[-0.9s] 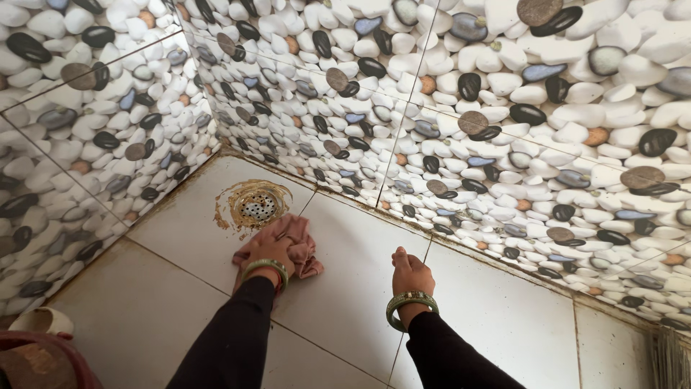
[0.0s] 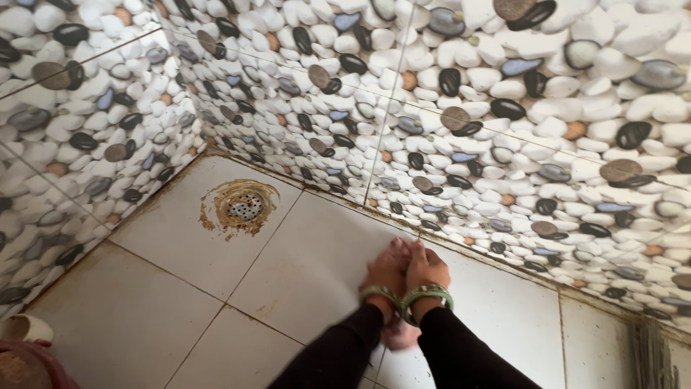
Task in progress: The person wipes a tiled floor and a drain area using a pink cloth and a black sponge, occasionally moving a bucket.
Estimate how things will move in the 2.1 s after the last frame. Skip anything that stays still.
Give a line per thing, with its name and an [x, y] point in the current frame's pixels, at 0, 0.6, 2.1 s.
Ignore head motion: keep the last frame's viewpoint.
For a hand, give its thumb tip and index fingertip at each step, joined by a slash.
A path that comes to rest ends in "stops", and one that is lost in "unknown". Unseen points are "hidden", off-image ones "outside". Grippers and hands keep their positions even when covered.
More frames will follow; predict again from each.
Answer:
pink cloth: [397, 292] [322, 243] [376, 345]
left hand: [409, 264]/[407, 255] [341, 242]/[321, 221] [373, 321]/[370, 317]
right hand: [420, 241]/[415, 252] [436, 251]/[425, 262] [389, 290]/[394, 306]

